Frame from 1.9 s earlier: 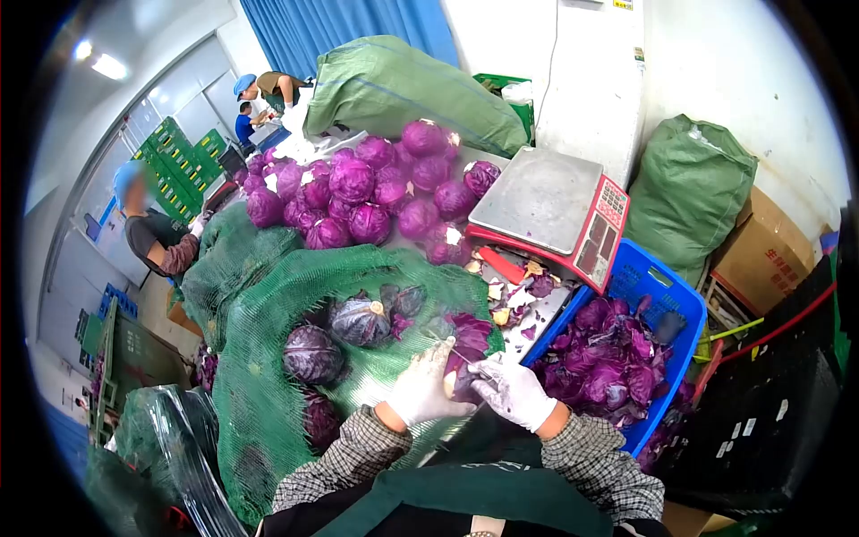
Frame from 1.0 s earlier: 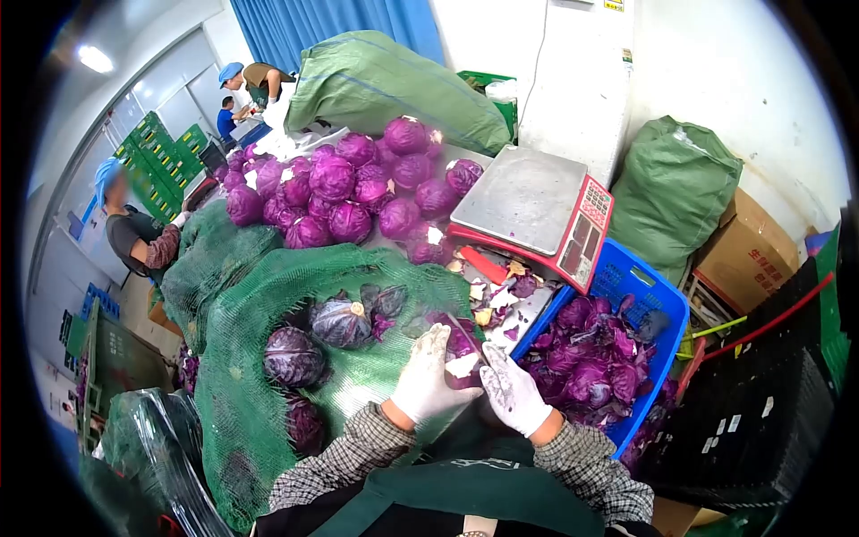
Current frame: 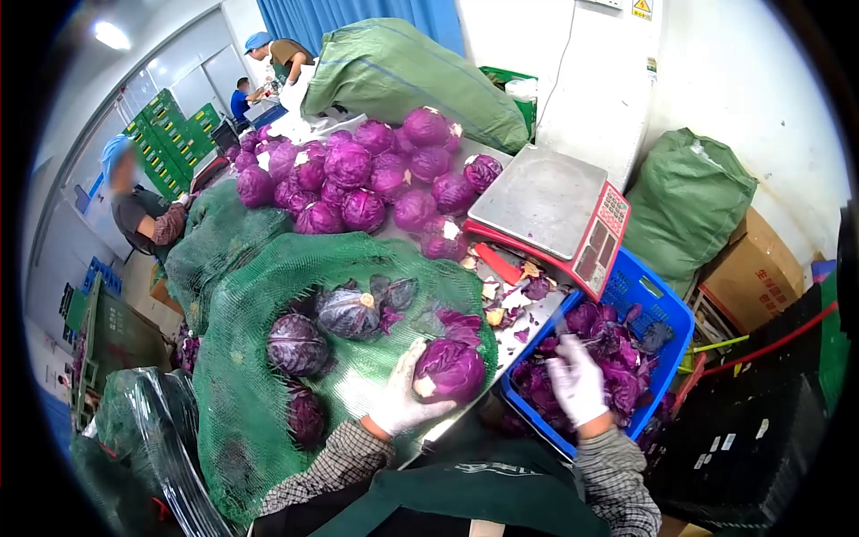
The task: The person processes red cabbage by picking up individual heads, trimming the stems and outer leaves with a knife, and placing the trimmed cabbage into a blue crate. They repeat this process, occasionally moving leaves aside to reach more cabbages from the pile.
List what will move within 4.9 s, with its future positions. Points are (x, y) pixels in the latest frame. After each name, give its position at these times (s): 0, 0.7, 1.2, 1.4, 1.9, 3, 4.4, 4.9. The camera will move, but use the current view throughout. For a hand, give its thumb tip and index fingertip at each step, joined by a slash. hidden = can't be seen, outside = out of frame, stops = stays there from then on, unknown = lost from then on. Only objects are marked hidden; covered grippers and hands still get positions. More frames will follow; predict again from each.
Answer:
bright purple cabbage: (448, 372) (440, 359) (442, 357) (439, 358) (407, 385) (426, 376) (441, 383) (446, 380)
curved knife: (562, 336) (467, 340) (576, 344) (608, 344) (429, 371) (443, 360) hidden (605, 303)
purple cabbage leaf: hidden hidden hidden hidden hidden hidden (468, 348) (577, 335)
left hand: (452, 406)/(422, 345) (436, 386)/(428, 330) (434, 382)/(430, 328) (429, 382)/(421, 331) (417, 427)/(374, 357) (443, 415)/(397, 339) (453, 412)/(428, 338) (455, 410)/(422, 339)
right hand: (554, 361)/(563, 343) (479, 376)/(480, 358) (490, 364)/(495, 360) (585, 360)/(594, 353) (435, 400)/(439, 390) (446, 386)/(450, 377) (488, 356)/(490, 351) (605, 329)/(604, 322)

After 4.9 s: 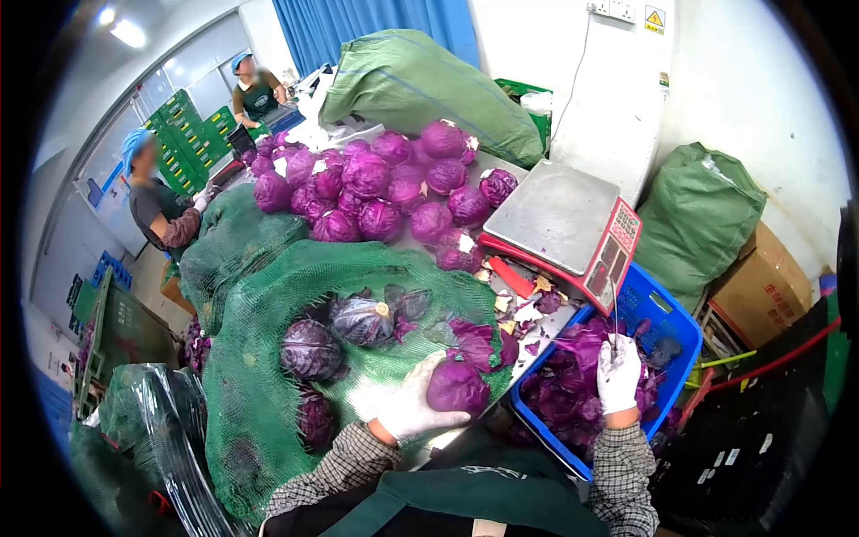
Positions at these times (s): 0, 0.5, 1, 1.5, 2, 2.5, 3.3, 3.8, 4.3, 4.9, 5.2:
bright purple cabbage: (458, 389) (449, 384) (450, 377) (445, 372) (436, 377) (440, 393) (461, 394) (405, 395) (420, 376) (426, 357) (432, 357)
curved knife: (615, 318) (550, 341) (476, 361) (462, 360) (592, 338) (467, 355) (466, 357) (450, 364) (587, 347) (540, 385) (518, 387)
left hand: (465, 418)/(436, 349) (445, 373)/(439, 353) (446, 358)/(441, 345) (431, 345)/(420, 349) (409, 359)/(411, 359) (443, 416)/(405, 356) (480, 422)/(451, 360) (417, 418)/(372, 368) (404, 372)/(437, 353) (424, 398)/(392, 313) (433, 403)/(397, 313)
right hand: (614, 343)/(613, 337) (477, 395)/(471, 378) (486, 384)/(487, 380) (448, 393)/(466, 345) (570, 365)/(581, 359) (471, 379)/(464, 357) (487, 383)/(486, 373) (463, 397)/(459, 399) (580, 372)/(597, 347) (532, 414)/(516, 406) (511, 419)/(499, 411)

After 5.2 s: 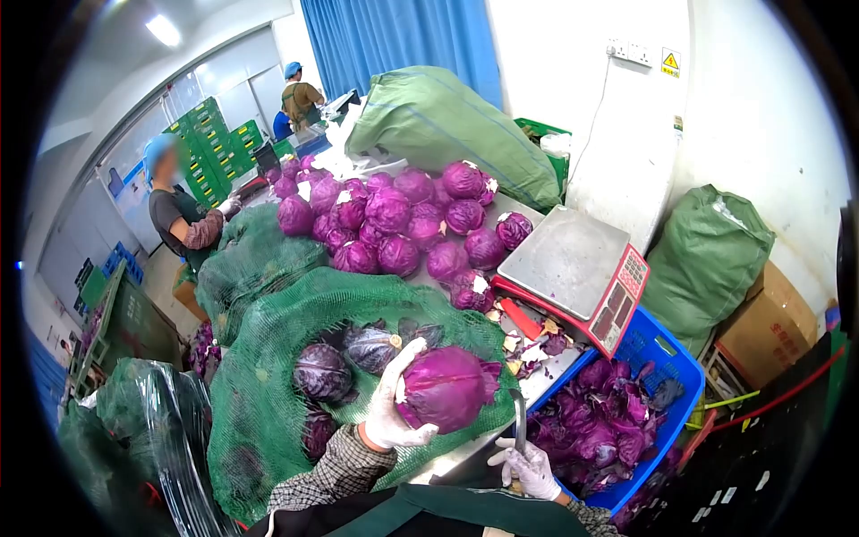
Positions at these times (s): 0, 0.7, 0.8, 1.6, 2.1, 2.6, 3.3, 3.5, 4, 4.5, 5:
bright purple cabbage: (442, 389) (466, 409) (470, 408) (435, 416) (444, 406) (453, 403) (454, 401) (459, 402) (446, 399) (429, 395) (455, 391)
curved knife: (519, 423) (478, 391) (481, 391) (505, 374) (602, 370) (473, 379) (479, 394) (608, 370) (443, 380) (519, 397) (508, 391)
purple cabbage leaf: hidden hidden hidden hidden hidden hidden (469, 422) (563, 400) hidden hidden hidden
left hand: (439, 431)/(413, 348) (482, 433)/(457, 373) (485, 431)/(459, 375) (444, 452)/(409, 389) (448, 436)/(428, 378) (447, 431)/(442, 372) (453, 429)/(445, 373) (463, 429)/(445, 371) (480, 435)/(472, 387) (373, 392)/(420, 356) (412, 374)/(463, 374)
right hand: (510, 451)/(500, 444) (491, 414)/(488, 399) (491, 417)/(490, 401) (506, 402)/(502, 398) (589, 399)/(600, 382) (476, 412)/(476, 392) (482, 430)/(488, 430) (576, 409)/(583, 403) (447, 418)/(448, 406) (481, 444)/(503, 395) (489, 424)/(504, 402)

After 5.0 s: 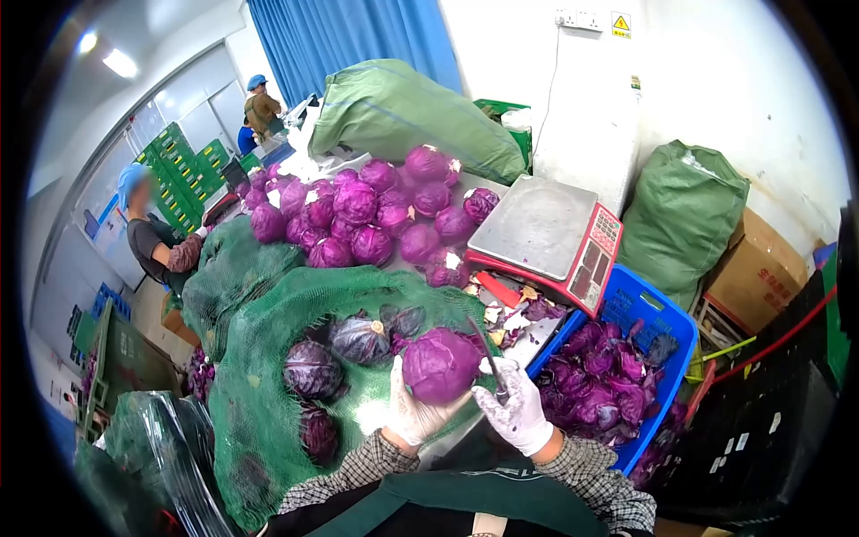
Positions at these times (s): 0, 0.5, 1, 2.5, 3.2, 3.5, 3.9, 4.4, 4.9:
bright purple cabbage: (439, 365) (444, 366) (438, 433) (455, 408) (472, 414) (479, 428) (449, 395) (279, 242) (314, 221)
curved knife: (489, 356) (477, 364) hidden hidden (503, 378) (517, 382) (570, 340) (460, 371) hidden
left hand: (393, 353)/(445, 348) (405, 359)/(441, 346) (439, 397)/(478, 399) (436, 422)/(464, 366) (451, 408)/(481, 374) (460, 427)/(487, 387) (401, 375)/(445, 365) (248, 242)/(269, 242) (303, 217)/(296, 220)
right hand: (475, 391)/(486, 367) (480, 387)/(488, 374) (580, 321)/(584, 316) (515, 363)/(516, 360) (502, 413)/(501, 389) (521, 411)/(516, 400) (565, 368)/(567, 358) (472, 410)/(471, 408) (470, 378)/(471, 375)

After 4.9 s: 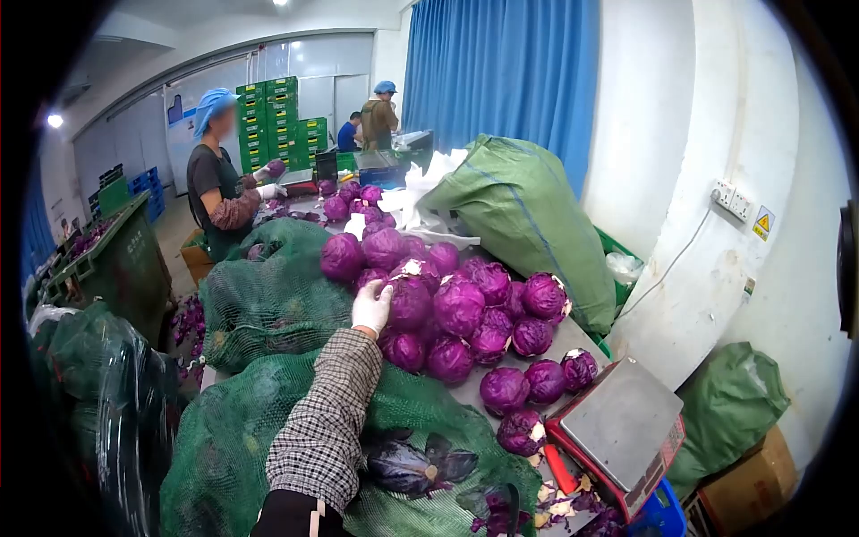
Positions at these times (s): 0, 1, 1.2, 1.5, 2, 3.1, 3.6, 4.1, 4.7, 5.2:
dark purple cabbage: (300, 524) (300, 524) (300, 524) (300, 524) outside outside outside outside outside outside
green mesh sack: (322, 450) (322, 450) (322, 450) (303, 455) (316, 455) stops
left hand: (395, 292)/(383, 285) (427, 493)/(410, 440) (403, 498)/(373, 456) (262, 486)/(236, 463) outside outside/(513, 534) outside/(526, 532) outside/(522, 521) outside outside

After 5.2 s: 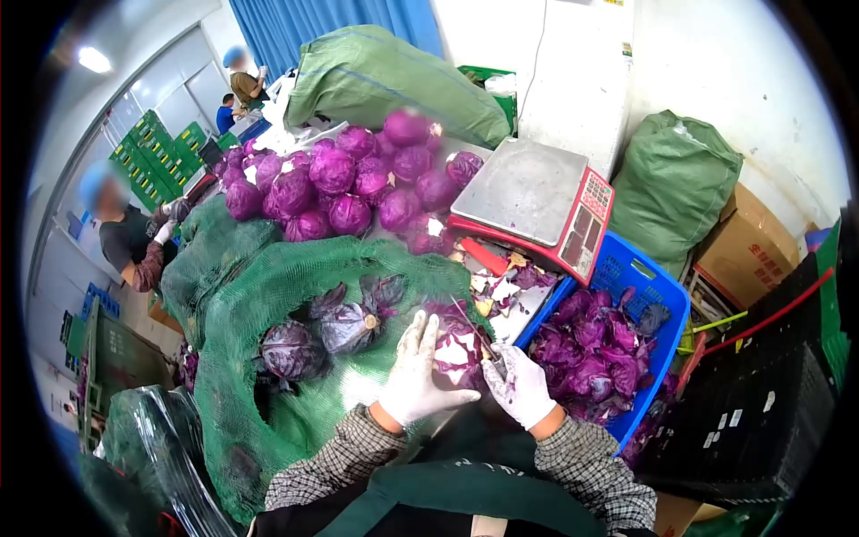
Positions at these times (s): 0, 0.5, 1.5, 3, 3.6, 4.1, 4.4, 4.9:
curved knife: (474, 330) (588, 313) (497, 297) (483, 326) (479, 326) (476, 326) (509, 296) (507, 329)
dark purple cabbage: (450, 360) (425, 347) (491, 338) (463, 361) (455, 357) (460, 365) (459, 384) (433, 367)
left hand: (468, 396)/(431, 317) (409, 360)/(398, 321) (512, 363)/(478, 295) (477, 405)/(460, 334) (462, 408)/(428, 327) (473, 404)/(459, 335) (456, 428)/(442, 368) (437, 416)/(399, 353)
right hand: (488, 363)/(496, 350) (578, 346)/(580, 352) (516, 327)/(516, 310) (501, 355)/(504, 337) (518, 366)/(533, 337) (495, 353)/(495, 332) (517, 322)/(513, 321) (504, 355)/(518, 322)

